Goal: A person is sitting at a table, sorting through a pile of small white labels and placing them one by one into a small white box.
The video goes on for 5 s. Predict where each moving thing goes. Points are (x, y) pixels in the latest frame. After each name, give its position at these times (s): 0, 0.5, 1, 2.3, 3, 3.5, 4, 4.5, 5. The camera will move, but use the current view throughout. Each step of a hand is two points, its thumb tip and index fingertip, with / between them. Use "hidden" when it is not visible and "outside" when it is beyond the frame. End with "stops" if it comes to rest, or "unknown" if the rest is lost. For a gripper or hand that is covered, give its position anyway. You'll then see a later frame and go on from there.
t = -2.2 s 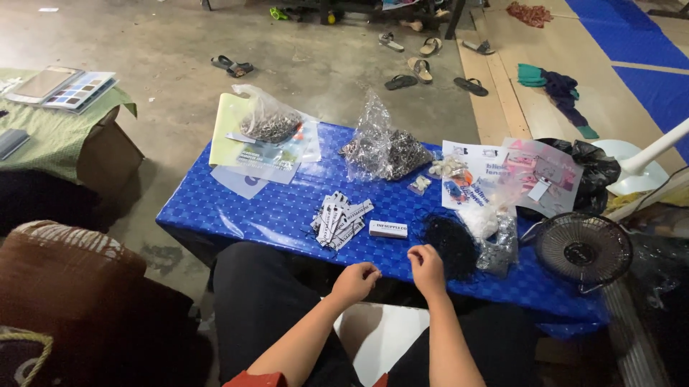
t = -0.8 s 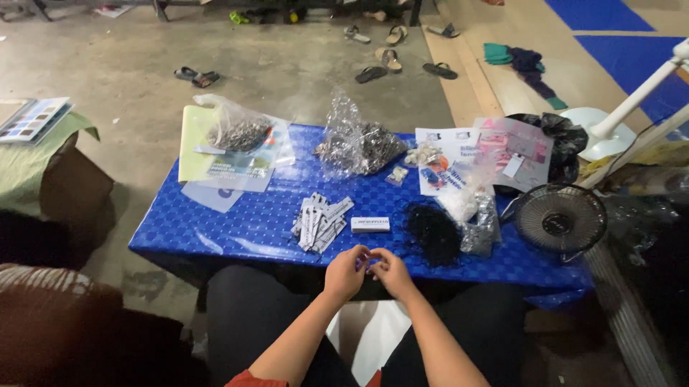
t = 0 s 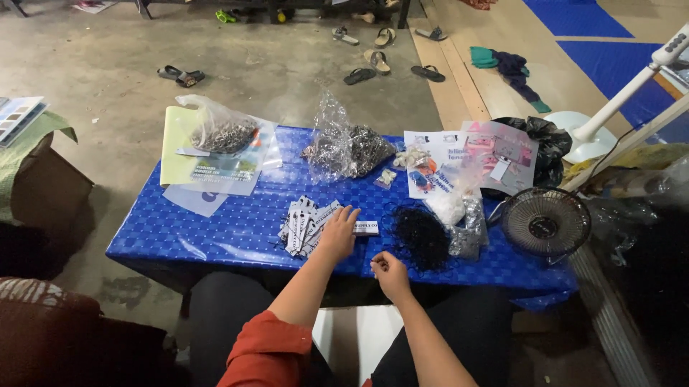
stack of white printed labels: (362, 228) (362, 231) (363, 231) (365, 245) stops
left hand: (354, 238)/(359, 211) (349, 244)/(353, 223) (355, 242)/(355, 229) (350, 249)/(363, 238) (356, 253)/(363, 232) (355, 257)/(356, 238) (354, 256)/(355, 242) (357, 258)/(355, 244) (355, 253)/(356, 243)

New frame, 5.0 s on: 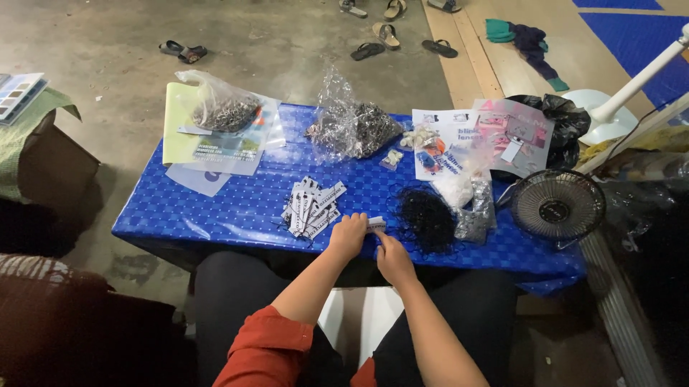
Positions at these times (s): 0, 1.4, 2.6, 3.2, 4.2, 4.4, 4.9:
stack of white printed labels: (370, 225) (368, 231) (365, 236) (365, 234) (371, 231) (370, 226) (369, 200)
left hand: (358, 234)/(359, 224) (361, 242)/(360, 233) (352, 242)/(350, 229) (348, 244)/(346, 226) (356, 239)/(354, 229) (359, 228)/(354, 222) (359, 202)/(352, 201)
right hand: (381, 246)/(376, 231) (382, 247)/(380, 224) (379, 243)/(382, 234) (382, 246)/(385, 228) (385, 238)/(391, 231) (392, 234)/(395, 227) (393, 236)/(395, 228)

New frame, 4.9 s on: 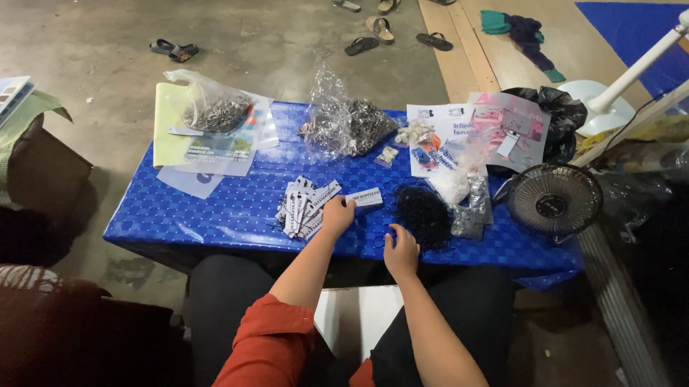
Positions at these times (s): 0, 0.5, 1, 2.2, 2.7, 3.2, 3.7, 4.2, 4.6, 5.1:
stack of white printed labels: (364, 199) (361, 202) (362, 209) (372, 220) (365, 220) (363, 222) stops
left hand: (354, 202)/(347, 200) (345, 203)/(338, 196) (364, 233)/(370, 230) (359, 227)/(366, 214) (354, 228)/(359, 212) (353, 233)/(360, 212) (353, 229)/(356, 214) (353, 226)/(351, 217) (354, 226)/(353, 218) (353, 213)/(350, 212)
right hand: (388, 236)/(390, 227) (388, 236)/(387, 227) (390, 238)/(384, 227) (397, 234)/(396, 215) (378, 227)/(372, 211) (373, 227)/(365, 214) (376, 226)/(369, 213) (363, 229)/(355, 211) (362, 223)/(357, 215) (371, 225)/(363, 216)

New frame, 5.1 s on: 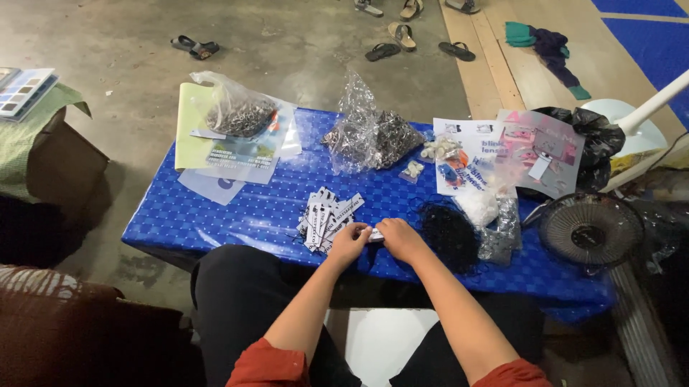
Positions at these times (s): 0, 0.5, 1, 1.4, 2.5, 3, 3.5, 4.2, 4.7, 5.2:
stack of white printed labels: (376, 234) (385, 215) stops
thin black string: hidden hidden hidden hidden (393, 260) (378, 260) (386, 256) stops
left hand: (370, 227)/(367, 226) (360, 232)/(362, 229) (361, 235)/(364, 232) (362, 236)/(364, 232) (389, 258)/(391, 256) (376, 264)/(377, 261) (355, 258)/(353, 255) (356, 251)/(355, 248) (357, 251)/(359, 249) (357, 256)/(360, 254)
right hand: (387, 239)/(379, 230) (392, 222)/(387, 213) (387, 221)/(384, 209) (383, 223)/(381, 207) (397, 260)/(399, 259) (382, 269)/(379, 257) (415, 257)/(416, 256) (424, 253)/(423, 250) (415, 250)/(417, 251) (437, 246)/(436, 244)

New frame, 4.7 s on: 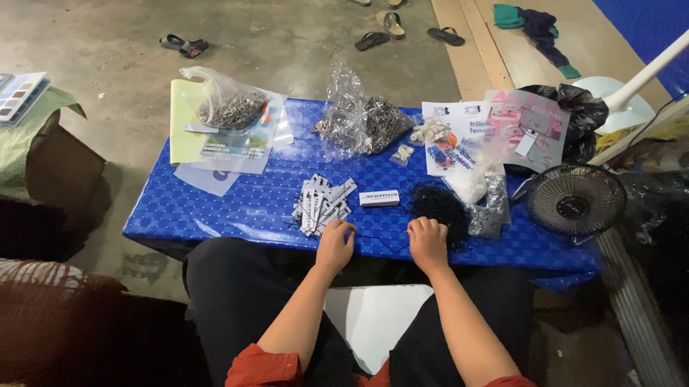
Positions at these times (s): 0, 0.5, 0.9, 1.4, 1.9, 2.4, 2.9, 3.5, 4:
left hand: (352, 234)/(355, 232) (353, 239)/(356, 237) (353, 244)/(352, 241) (356, 240)/(358, 238) (380, 243)/(382, 233) (372, 235)/(372, 234) (366, 233)/(365, 231) (361, 234)/(363, 228) (351, 233)/(352, 231)
right hand: (409, 230)/(411, 232) (430, 226)/(429, 224) (426, 233)/(424, 232) (421, 233)/(421, 232) (391, 234)/(392, 232) (387, 238)/(384, 236) (422, 223)/(418, 216) (401, 232)/(392, 228) (423, 229)/(419, 222)

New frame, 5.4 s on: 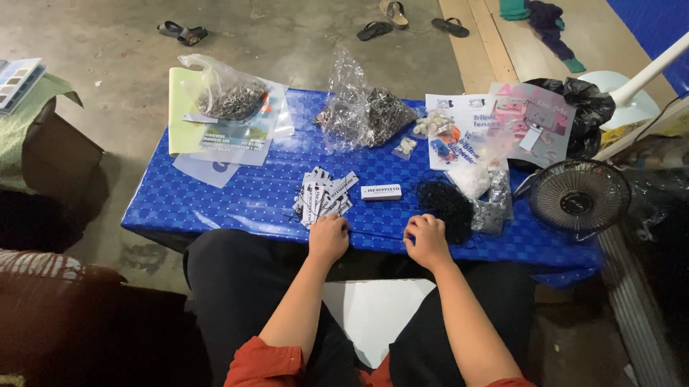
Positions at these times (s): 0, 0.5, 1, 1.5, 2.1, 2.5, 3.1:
left hand: (346, 232)/(345, 231) (349, 231)/(347, 227) (358, 235)/(363, 224) (368, 232)/(368, 228) (343, 219)/(342, 217) (341, 229)/(338, 225) (343, 230)/(343, 227)
right hand: (405, 240)/(409, 241) (413, 218)/(407, 208) (396, 226)/(389, 225) (378, 234)/(368, 227) (400, 224)/(401, 226) (408, 229)/(406, 230) (412, 223)/(412, 217)

